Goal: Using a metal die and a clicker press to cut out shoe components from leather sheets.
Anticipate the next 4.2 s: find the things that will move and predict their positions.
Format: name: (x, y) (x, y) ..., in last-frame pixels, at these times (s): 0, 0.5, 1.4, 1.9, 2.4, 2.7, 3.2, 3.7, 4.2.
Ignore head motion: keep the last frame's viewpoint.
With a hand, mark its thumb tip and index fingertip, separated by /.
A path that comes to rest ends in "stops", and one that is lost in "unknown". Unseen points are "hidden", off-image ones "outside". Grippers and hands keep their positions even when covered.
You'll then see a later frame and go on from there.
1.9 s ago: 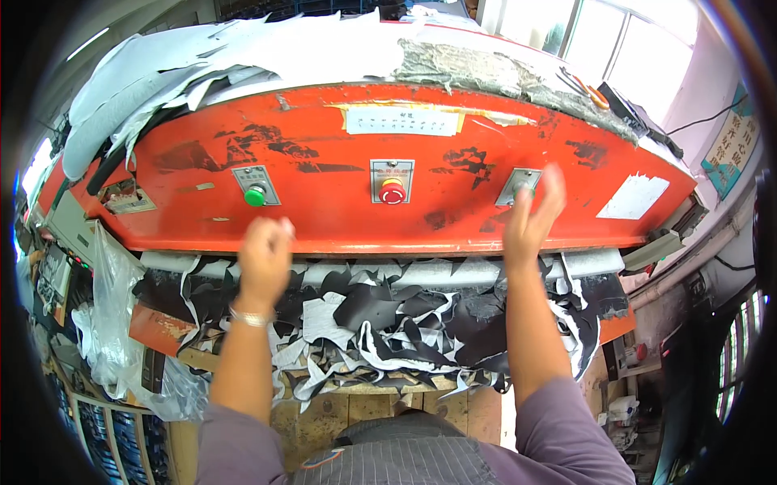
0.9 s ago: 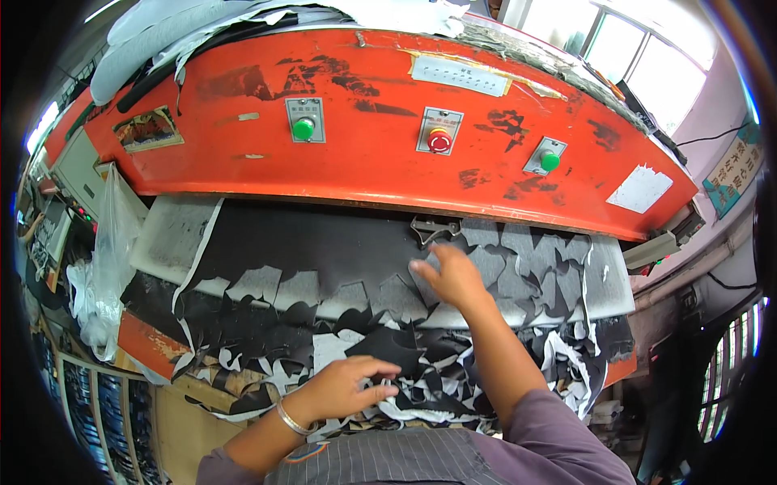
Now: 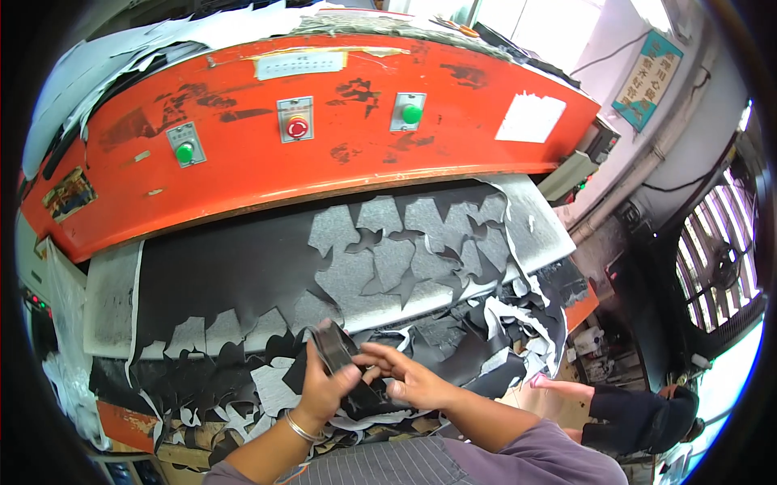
metal cutting die: (344, 361) (324, 395) (288, 276) (292, 264) (293, 268) (291, 264) (292, 263) (293, 282) hidden
cut leather shoe piece: (362, 386) (316, 394) (325, 366) stops
left hand: (356, 372)/(341, 332) (344, 415)/(313, 394) (277, 319)/(265, 299) (277, 307)/(268, 288) (286, 326)/(270, 299) (298, 333)/(267, 304) (299, 334)/(265, 304) (278, 336)/(254, 310) (168, 291)/(166, 313)
right hand: (378, 386)/(362, 360) (343, 416)/(326, 383) (320, 287)/(321, 236) (323, 272)/(320, 234) (325, 273)/(324, 236) (325, 270)/(322, 231) (324, 271)/(322, 235) (345, 276)/(357, 241) (511, 157)/(529, 139)

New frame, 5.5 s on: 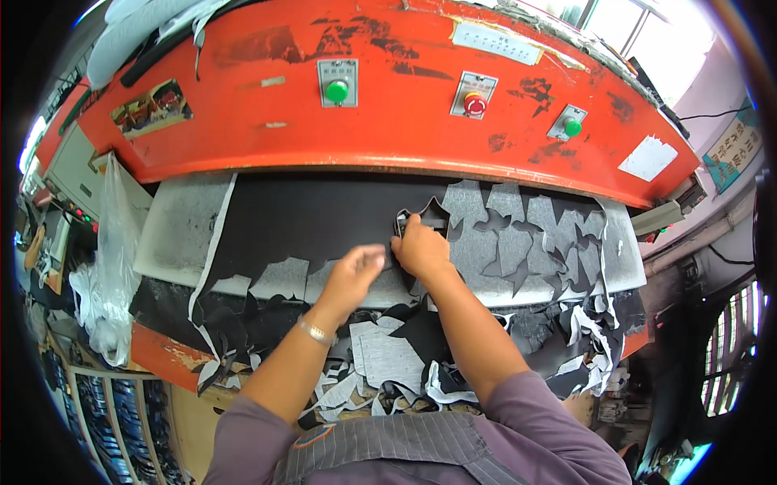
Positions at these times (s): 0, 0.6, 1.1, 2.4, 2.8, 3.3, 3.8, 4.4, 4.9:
metal cutting die: (422, 223) (459, 294) (423, 192) (417, 185) hidden hidden hidden (424, 192) (410, 322)
black leather sheet: (352, 224) (352, 224) (352, 224) (352, 224) (352, 224) (352, 224) (326, 286) (327, 222) (327, 222)
sliding tray with white cutting board: (388, 267) (388, 267) (388, 267) (388, 267) (388, 267) (388, 267) (385, 302) (401, 259) (401, 259)
cut leather shoe piece: hidden (426, 289) (430, 336) hidden hidden hidden hidden hidden hidden
left hand: (384, 264)/(387, 255) (419, 306)/(417, 301) (406, 296)/(402, 269) (406, 215)/(379, 182) (369, 180)/(366, 182) (373, 388)/(358, 392) (384, 418)/(370, 415) (401, 364)/(401, 355) (401, 319)/(406, 285)
right hand: (395, 233)/(416, 224) (472, 300)/(476, 293) (434, 214)/(431, 212) (441, 211)/(457, 180) (626, 169)/(631, 165) (478, 392)/(483, 367) (432, 426)/(436, 413) (396, 212)/(409, 201) (442, 358)/(445, 350)

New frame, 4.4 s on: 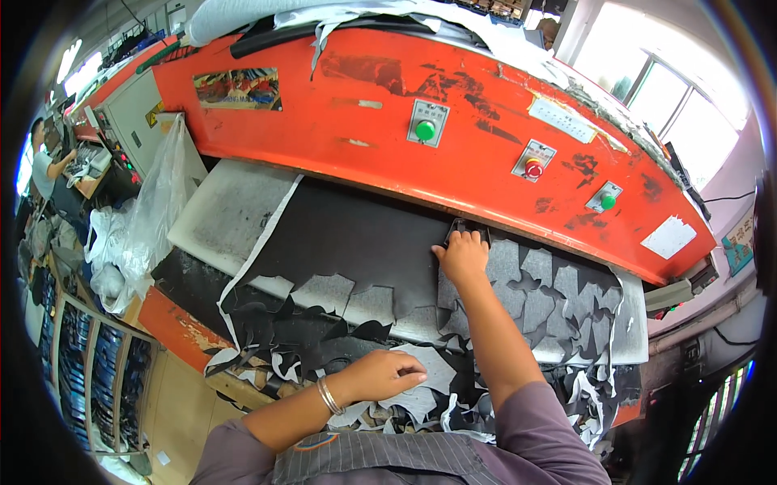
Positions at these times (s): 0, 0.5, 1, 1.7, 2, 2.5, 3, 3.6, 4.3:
metal cutting die: (469, 234) (442, 343) (442, 395) (414, 272) (413, 269) (413, 258) (411, 254) (411, 250) hidden
cut leather shoe piece: hidden hidden (433, 391) (415, 354) stops
left hand: (422, 380)/(421, 374) (435, 338)/(440, 311) (430, 434)/(444, 390) (385, 360)/(374, 326) (397, 320)/(390, 296) (388, 301)/(382, 279) (381, 299)/(377, 272) (380, 298)/(378, 269) (381, 259)/(381, 253)
right hand: (440, 246)/(452, 239) (459, 382)/(465, 374) (474, 414)/(443, 359) (422, 309)/(404, 261) (421, 306)/(429, 254) (423, 289)/(434, 267) (420, 288)/(449, 246) (416, 288)/(457, 243) (665, 277)/(677, 274)

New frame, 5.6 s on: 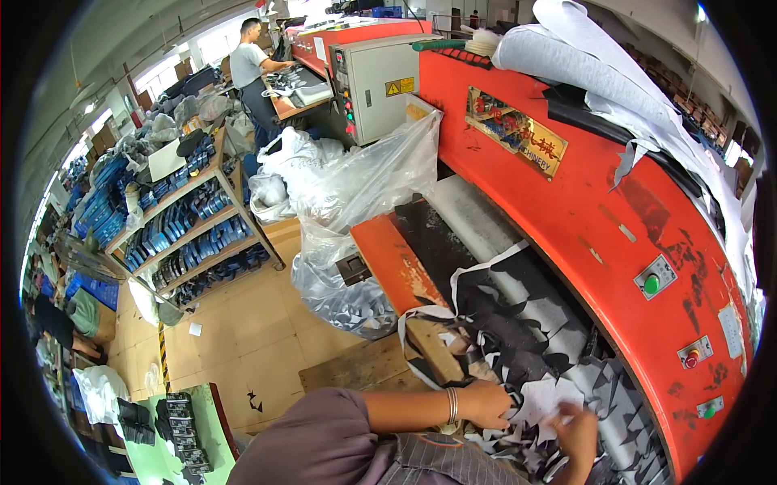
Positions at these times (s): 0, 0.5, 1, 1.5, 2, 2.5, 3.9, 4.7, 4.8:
metal cutting die: hidden (591, 384) (553, 451) (599, 346) (602, 318) (605, 317) hidden (594, 333) (595, 330)
black leather sheet: (565, 339) (567, 296) stops
sliding tray with white cutting board: (565, 352) (549, 361) stops
cut leather shoe piece: hidden hidden (538, 455) (490, 430) (498, 417) stops
left hand: (505, 422)/(497, 411) (560, 395)/(561, 379) (516, 465)/(562, 425) (499, 409)/(507, 385) (570, 336)/(577, 301) (574, 334)/(577, 302) (453, 437)/(445, 429) (480, 420)/(479, 416) (505, 407)/(505, 405)
right hand: (547, 422)/(560, 408) (584, 387)/(594, 386) (544, 466)/(546, 444) (574, 366)/(589, 355) (584, 346)/(609, 341) (591, 342)/(614, 338) (459, 478)/(489, 459) (553, 368)/(561, 367) (567, 328)/(577, 331)

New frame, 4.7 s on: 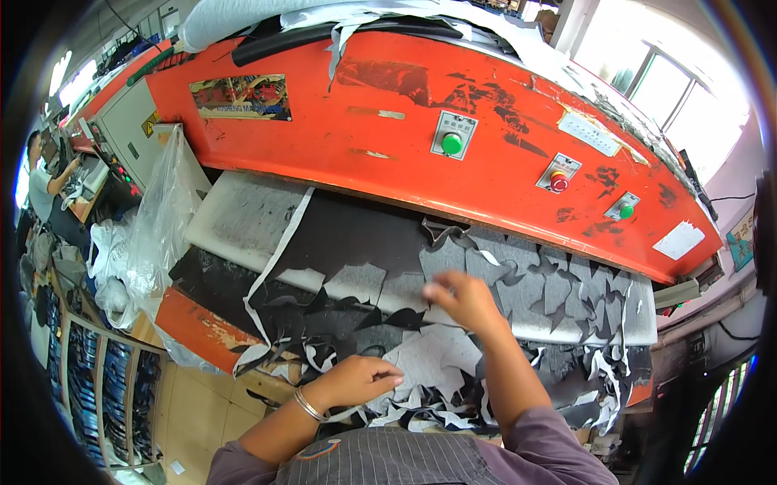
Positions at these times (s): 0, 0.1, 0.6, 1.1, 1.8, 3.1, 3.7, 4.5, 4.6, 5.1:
metal cutting die: (444, 230) (445, 225) (411, 291) (431, 322) (395, 238) (401, 229) (395, 229) stops
cut leather shoe piece: hidden hidden hidden (413, 325) (379, 349) stops
left hand: (398, 384)/(398, 379) (410, 358)/(411, 353) (405, 287)/(424, 288) (411, 354)/(411, 335) (372, 290)/(363, 260) (367, 249)/(370, 229) (366, 253)/(362, 232) (367, 255)/(364, 234) (366, 252)/(362, 233) (365, 236)/(355, 215)
right hand: (427, 291)/(438, 281) (416, 242)/(431, 236) (427, 341)/(437, 329) (431, 364)/(436, 350) (429, 242)/(422, 239) (427, 242)/(435, 220) (424, 241)/(430, 215) (424, 244)/(429, 220) (424, 241)/(429, 218) (550, 206)/(567, 195)

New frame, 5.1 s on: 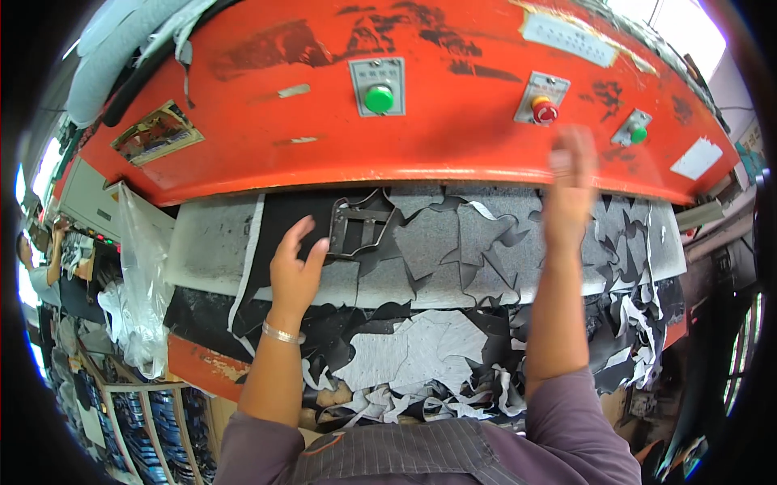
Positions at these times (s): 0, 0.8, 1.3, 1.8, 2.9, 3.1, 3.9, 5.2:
metal cutting die: (361, 226) hidden hidden (365, 233) (358, 300) (329, 279) (365, 180) (366, 167)
black leather sheet: (316, 218) (316, 218) (302, 311) (291, 222) stops
sliding tray with white cutting board: (419, 255) (419, 255) (405, 277) (374, 239) stops
cut leather shoe piece: hidden hidden hidden hidden (379, 301) (351, 308) (374, 337) (360, 320)
left hand: (324, 243)/(308, 220) (357, 409)/(345, 405) (360, 418)/(350, 413) (325, 293)/(337, 288) (357, 330)/(359, 300) (357, 332)/(323, 271) (364, 357)/(338, 364) (346, 221)/(334, 180)
right hand: (552, 153)/(573, 132) (438, 443)/(440, 415) (407, 441)/(413, 424) (353, 270)/(359, 256) (361, 321)/(361, 299) (338, 305)/(342, 288) (377, 200)/(382, 187) (395, 197)/(415, 161)

